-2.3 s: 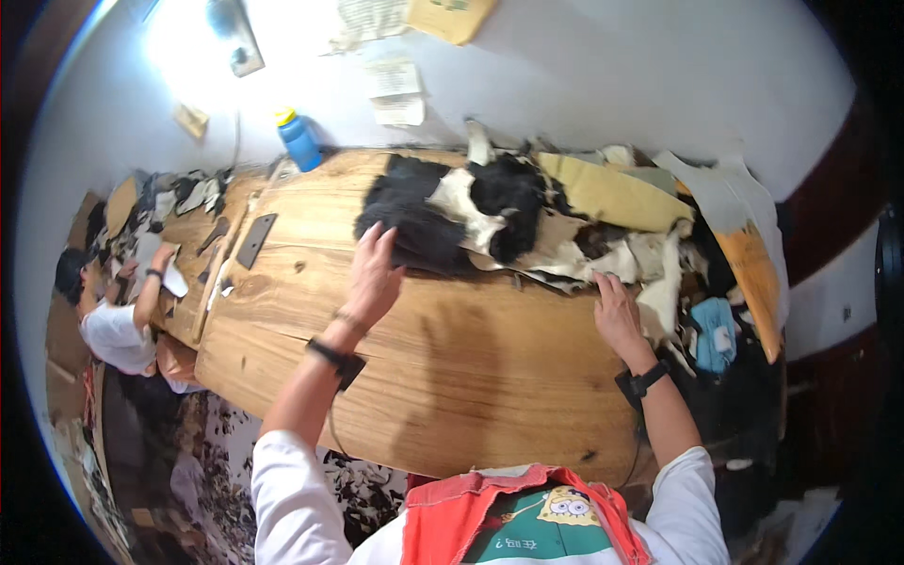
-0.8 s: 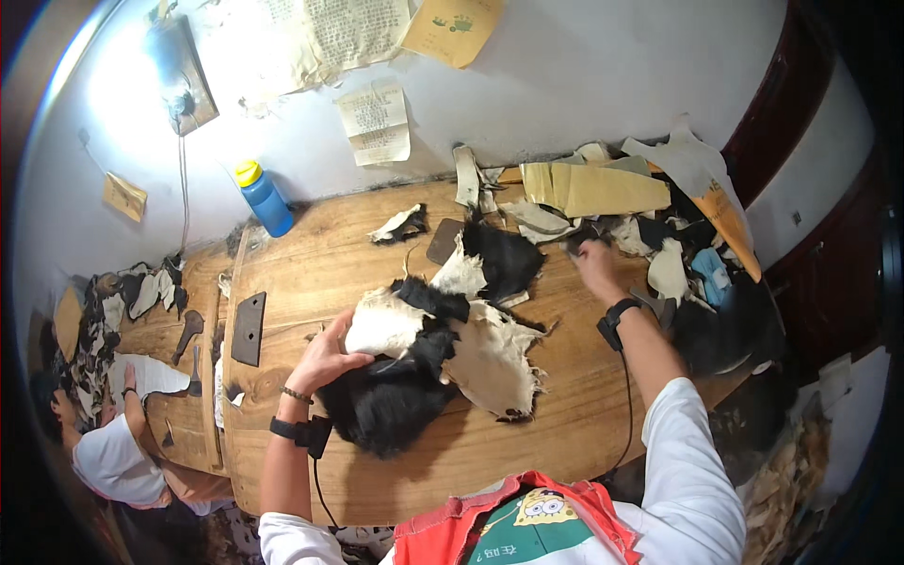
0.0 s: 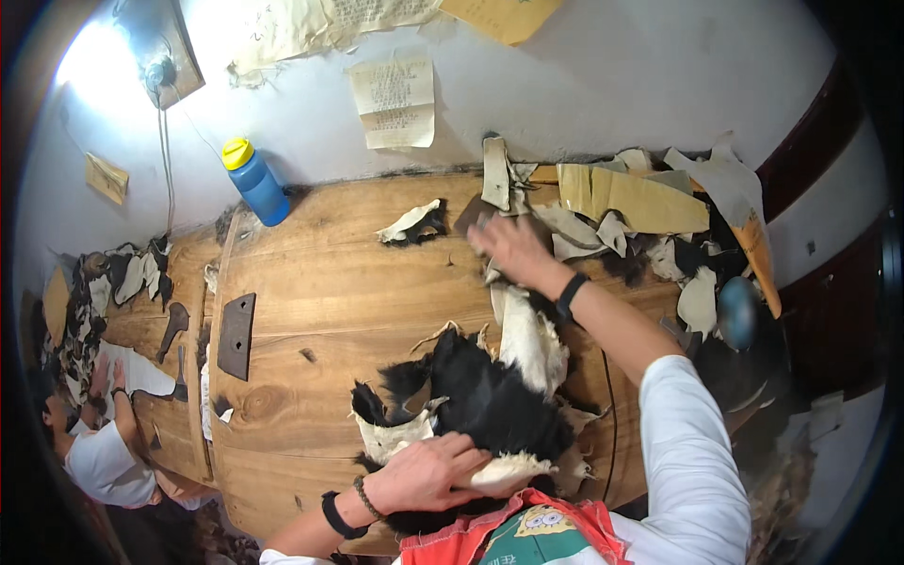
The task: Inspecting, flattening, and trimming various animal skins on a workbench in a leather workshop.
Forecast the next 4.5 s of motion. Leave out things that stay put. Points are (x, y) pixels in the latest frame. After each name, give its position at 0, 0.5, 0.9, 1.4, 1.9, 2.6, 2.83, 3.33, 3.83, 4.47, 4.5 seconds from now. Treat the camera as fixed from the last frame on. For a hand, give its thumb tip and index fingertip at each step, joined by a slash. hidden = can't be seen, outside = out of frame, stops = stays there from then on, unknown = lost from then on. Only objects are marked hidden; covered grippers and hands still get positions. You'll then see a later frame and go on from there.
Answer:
large black-furred hide with white underside: (480, 410) (475, 418) (417, 384) (444, 407) (440, 412) (473, 464) (473, 439) (462, 462) (429, 463) (387, 460) (387, 460)
left hand: (475, 491)/(484, 459) (454, 478)/(454, 465) (221, 314)/(236, 294) (299, 479)/(301, 472) (362, 474)/(362, 474) (374, 485)/(353, 448) unknown
right hand: (496, 253)/(475, 230) (566, 394)/(556, 379) (614, 317)/(597, 307) (664, 395)/(662, 391) (647, 396)/(655, 384) (557, 450)/(559, 414) (570, 396)/(587, 355) unknown

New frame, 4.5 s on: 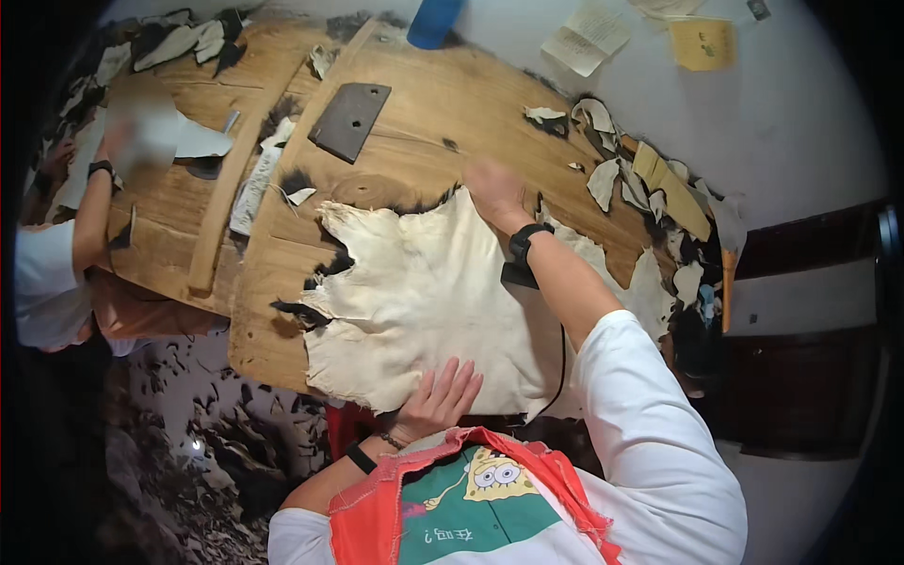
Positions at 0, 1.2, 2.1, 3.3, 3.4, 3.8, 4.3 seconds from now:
large black-furred hide with white underside: (473, 304) (500, 297) (493, 305) (525, 311) (514, 301) (506, 300) (488, 297)
left hand: (461, 392)/(470, 368) (411, 352)/(413, 355) (378, 347)/(376, 350) (481, 330)/(469, 314) (536, 364)/(542, 328) (520, 391)/(541, 363) (536, 401)/(544, 380)
right hand: (468, 168)/(478, 173) (378, 239)/(411, 191) (351, 253)/(372, 204) (578, 285)/(586, 268) (548, 255)/(554, 239) (518, 209)/(522, 204) (514, 175)/(517, 178)

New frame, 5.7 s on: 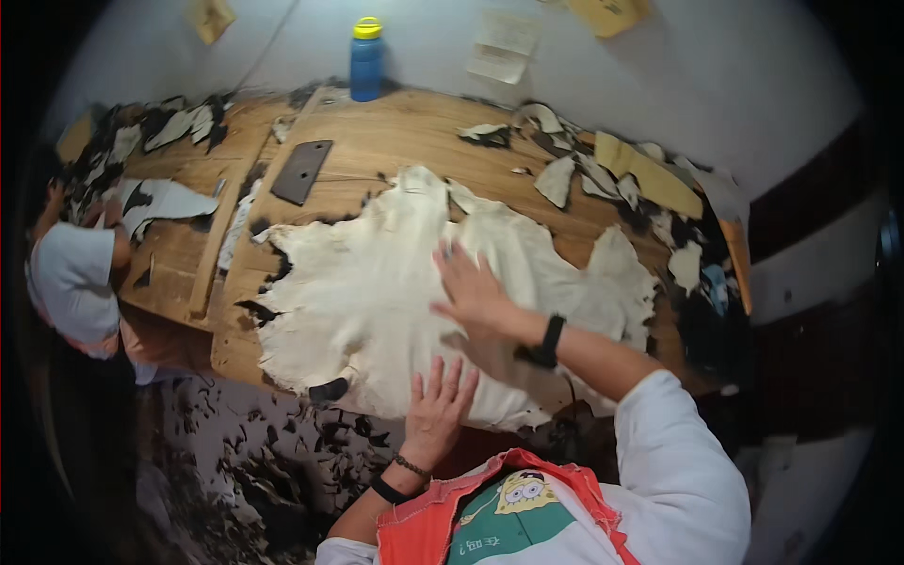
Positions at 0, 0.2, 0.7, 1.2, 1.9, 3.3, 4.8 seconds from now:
large black-furred hide with white underside: (445, 299) (479, 305) (486, 307) (484, 299) (507, 311) (513, 336) (513, 336)
left hand: (462, 404)/(477, 374) (465, 399)/(479, 366) (564, 409)/(578, 372) (562, 416)/(579, 393) (407, 322)/(371, 283) (619, 366)/(612, 330) (620, 362)/(612, 329)
right hand: (435, 306)/(439, 251) (586, 292)/(605, 261) (533, 225)/(546, 216) (518, 203)/(526, 207) (560, 355)/(564, 305) (599, 266)/(602, 239) (597, 255)/(601, 231)

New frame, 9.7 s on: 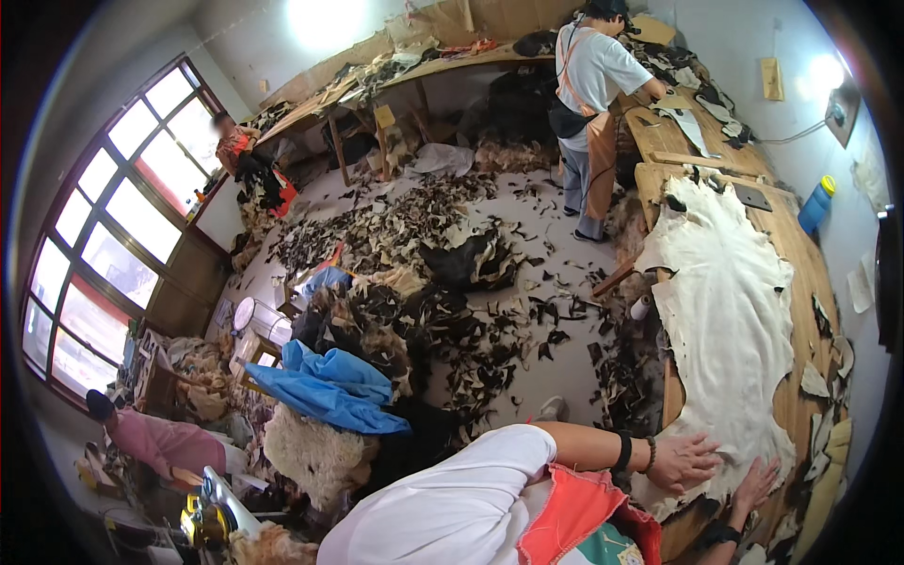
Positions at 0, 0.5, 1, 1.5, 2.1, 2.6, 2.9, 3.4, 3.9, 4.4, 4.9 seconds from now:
large black-furred hide with white underside: (723, 325) (723, 325) (723, 325) (723, 325) (723, 325) (723, 325) (723, 325) (723, 325) (742, 348) stops
left hand: (677, 497)/(710, 474) (678, 496)/(710, 474) (680, 496)/(712, 474) (679, 495)/(711, 473) (678, 495)/(710, 474) (676, 496)/(709, 473) (675, 495)/(708, 471) (666, 490)/(699, 471) (645, 483)/(686, 486) (638, 484)/(666, 498) (638, 479)/(671, 492)

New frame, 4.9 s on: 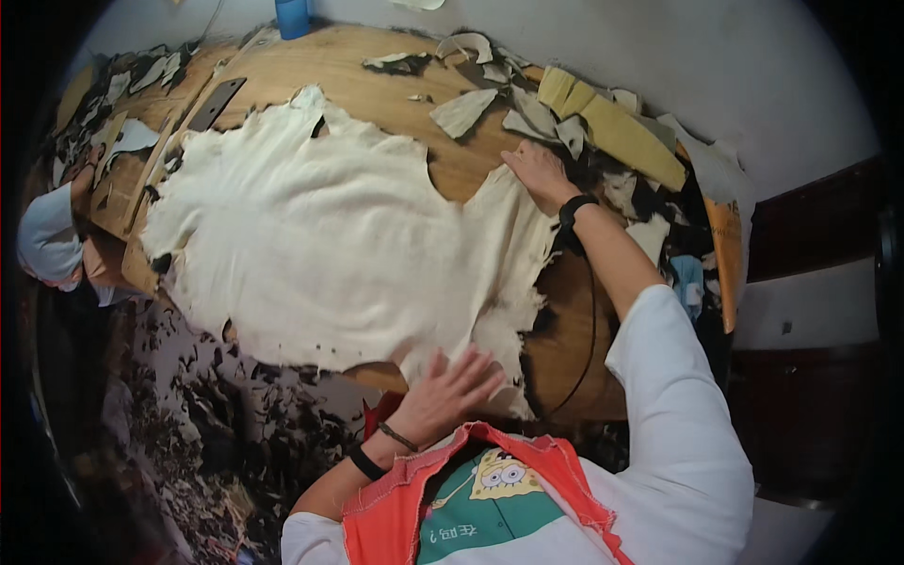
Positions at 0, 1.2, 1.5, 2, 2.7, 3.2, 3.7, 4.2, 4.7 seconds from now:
large black-furred hide with white underside: (353, 247) (333, 277) (365, 270) (359, 253) (360, 257) (370, 258) (369, 238) (350, 243) (371, 252)
left hand: (467, 405)/(499, 374) (443, 409)/(431, 417) (413, 371)/(408, 371) (427, 233)/(389, 202) (424, 235)/(391, 201) (481, 226)/(445, 190) (471, 210)/(431, 178) (464, 195)/(430, 163) (463, 201)/(433, 168)
right hand: (505, 157)/(521, 158) (461, 285)/(488, 243) (521, 310)/(524, 279) (469, 346)/(468, 342) (461, 352)/(464, 349) (495, 330)/(495, 327) (498, 296)/(501, 296) (460, 287)/(469, 284) (519, 296)/(525, 288)

